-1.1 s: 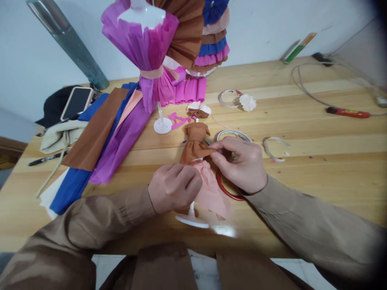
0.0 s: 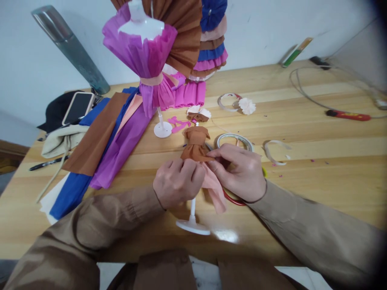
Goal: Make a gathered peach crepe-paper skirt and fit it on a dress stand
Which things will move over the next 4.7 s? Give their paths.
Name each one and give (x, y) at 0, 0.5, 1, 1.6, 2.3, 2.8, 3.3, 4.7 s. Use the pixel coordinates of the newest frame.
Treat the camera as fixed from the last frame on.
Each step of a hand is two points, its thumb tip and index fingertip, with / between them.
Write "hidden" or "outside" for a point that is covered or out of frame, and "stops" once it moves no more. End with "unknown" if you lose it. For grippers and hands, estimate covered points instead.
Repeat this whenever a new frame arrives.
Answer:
peach crepe-paper skirt: (207, 182) (204, 181) (203, 181) (195, 184) (195, 183) (196, 181) (194, 182) (189, 181)
left hand: (199, 165)/(195, 172) (195, 160)/(196, 157) (189, 165)/(197, 153) (186, 210)/(193, 218) (234, 245)/(217, 216) (235, 262)/(214, 210) (237, 252)/(213, 213) (235, 229)/(213, 211)
right hand: (211, 158)/(208, 159) (210, 160)/(206, 161) (210, 160)/(206, 161) (210, 159)/(205, 161) (208, 160)/(203, 162) (206, 159)/(204, 158) (204, 159)/(200, 153) (189, 160)/(190, 168)

